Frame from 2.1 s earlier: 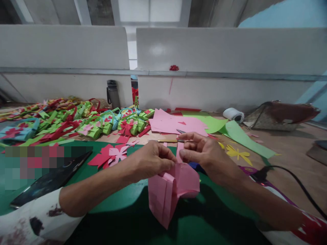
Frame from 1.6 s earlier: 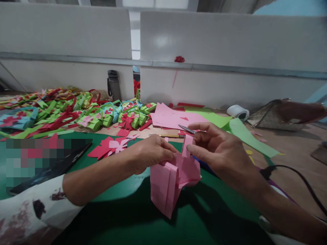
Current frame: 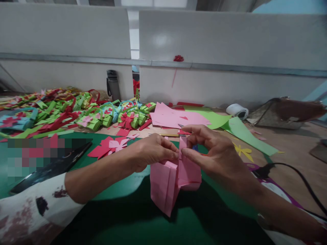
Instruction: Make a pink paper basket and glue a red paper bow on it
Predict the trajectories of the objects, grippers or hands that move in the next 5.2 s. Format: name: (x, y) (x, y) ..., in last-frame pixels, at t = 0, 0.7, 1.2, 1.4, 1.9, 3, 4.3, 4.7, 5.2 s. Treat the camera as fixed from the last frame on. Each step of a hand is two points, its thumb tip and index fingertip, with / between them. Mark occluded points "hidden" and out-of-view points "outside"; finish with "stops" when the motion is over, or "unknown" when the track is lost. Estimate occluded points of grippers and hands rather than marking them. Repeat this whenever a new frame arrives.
pink paper basket: (174, 178) (173, 176) (173, 170) (173, 170) (176, 171) (182, 167) (185, 174) (185, 172) (184, 171)
left hand: (181, 158)/(182, 159) (177, 157)/(180, 159) (177, 151)/(178, 155) (180, 152)/(181, 156) (186, 153)/(180, 156) (188, 149)/(185, 152) (180, 148)/(186, 150) (180, 151)/(185, 155) (176, 154)/(182, 158)
right hand: (185, 147)/(180, 132) (184, 144)/(181, 129) (181, 148)/(178, 151) (183, 147)/(181, 154) (186, 149)/(185, 157) (182, 146)/(185, 144) (186, 149)/(183, 156) (189, 149)/(184, 158) (192, 150)/(186, 161)

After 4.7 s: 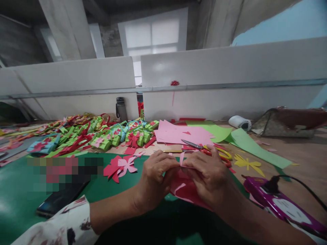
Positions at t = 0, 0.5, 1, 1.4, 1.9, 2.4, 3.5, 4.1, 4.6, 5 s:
pink paper basket: (185, 186) (184, 185) (184, 185) (185, 185) (184, 185) (185, 186) (182, 184) (181, 183) (176, 167) (169, 167)
left hand: (178, 165)/(184, 169) (176, 169)/(181, 173) (179, 170)/(179, 177) (176, 170)/(177, 175) (177, 170)/(178, 177) (176, 173)/(176, 181) (176, 171)/(178, 178) (175, 167)/(178, 172) (159, 151)/(157, 159) (152, 153)/(149, 161)
right hand: (186, 163)/(184, 172) (189, 165)/(185, 175) (187, 164)/(185, 173) (184, 166)/(186, 174) (187, 165)/(187, 175) (186, 166)/(187, 177) (186, 166)/(186, 175) (183, 166)/(184, 174) (197, 150)/(195, 142) (198, 150)/(203, 163)

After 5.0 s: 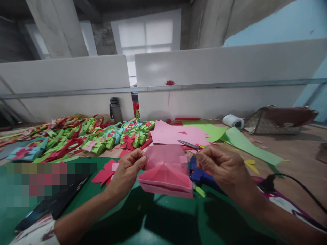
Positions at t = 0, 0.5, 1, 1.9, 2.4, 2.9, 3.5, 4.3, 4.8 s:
pink paper basket: (166, 171) (168, 174) (173, 174) (172, 178) (170, 180) (172, 182) (169, 178) stops
left hand: (148, 156)/(145, 165) (151, 158)/(149, 165) (155, 164)/(151, 168) (155, 165)/(150, 173) (156, 163)/(147, 174) (156, 168)/(146, 178) (154, 163)/(147, 176) (154, 164)/(148, 172) (151, 163)/(148, 172)
right hand: (196, 152)/(201, 165) (188, 163)/(190, 174) (189, 164)/(196, 178) (184, 165)/(196, 174) (182, 165)/(194, 176) (184, 167)/(197, 176) (185, 164)/(191, 176) (186, 165)/(193, 176) (185, 164)/(189, 175)

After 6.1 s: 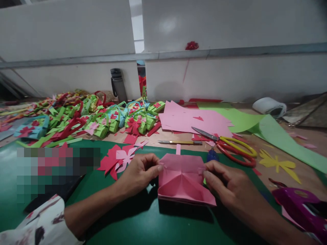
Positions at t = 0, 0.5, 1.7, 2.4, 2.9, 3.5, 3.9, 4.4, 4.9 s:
pink paper basket: (183, 180) (187, 184) (200, 214) (211, 204) (200, 203) (193, 201) (200, 211) (198, 228) (198, 205)
left hand: (166, 166)/(161, 173) (169, 174)/(161, 178) (195, 194)/(188, 203) (181, 178)/(175, 189) (192, 176)/(183, 189) (192, 174)/(184, 186) (191, 178)/(185, 187) (198, 188)/(190, 193) (188, 175)/(187, 186)
right hand: (202, 170)/(205, 182) (204, 167)/(207, 176) (202, 185)/(197, 199) (234, 154)/(230, 157) (206, 169)/(200, 184) (201, 174)/(198, 186) (194, 174)/(193, 186) (191, 187)/(180, 202) (199, 167)/(190, 175)

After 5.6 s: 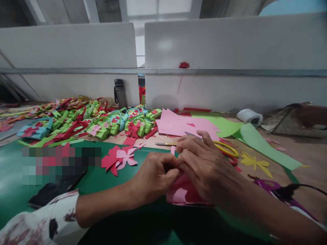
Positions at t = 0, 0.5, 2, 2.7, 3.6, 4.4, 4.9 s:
pink paper basket: (184, 189) (192, 183) (182, 165) (175, 164) (179, 172) (184, 180) (178, 187)
left hand: (176, 171)/(182, 177) (180, 168)/(180, 174) (166, 157)/(166, 158) (168, 162)/(167, 160) (171, 164)/(171, 167) (171, 162)/(172, 170) (172, 168)/(172, 177)
right hand: (184, 159)/(180, 167) (198, 145)/(195, 152) (198, 157)/(205, 172) (191, 166)/(188, 170) (195, 161)/(189, 158) (189, 160)/(185, 146) (174, 161)/(176, 168)

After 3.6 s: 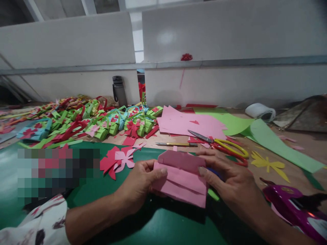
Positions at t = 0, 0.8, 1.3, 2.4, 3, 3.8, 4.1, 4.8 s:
pink paper basket: (180, 178) (186, 188) (179, 197) (173, 204) (168, 201) (166, 194) (172, 186) (179, 174)
left hand: (171, 169)/(172, 171) (172, 167)/(172, 176) (172, 175)/(172, 186) (171, 179)/(171, 185) (172, 174)/(171, 180) (166, 169)/(166, 178) (165, 170)/(169, 176) (158, 154)/(158, 164)
right hand: (200, 166)/(192, 162) (192, 165)/(187, 149) (175, 166)/(178, 173) (175, 170)/(170, 179) (175, 184)/(165, 178) (175, 185)/(164, 173) (182, 176)/(179, 179) (214, 173)/(207, 160)

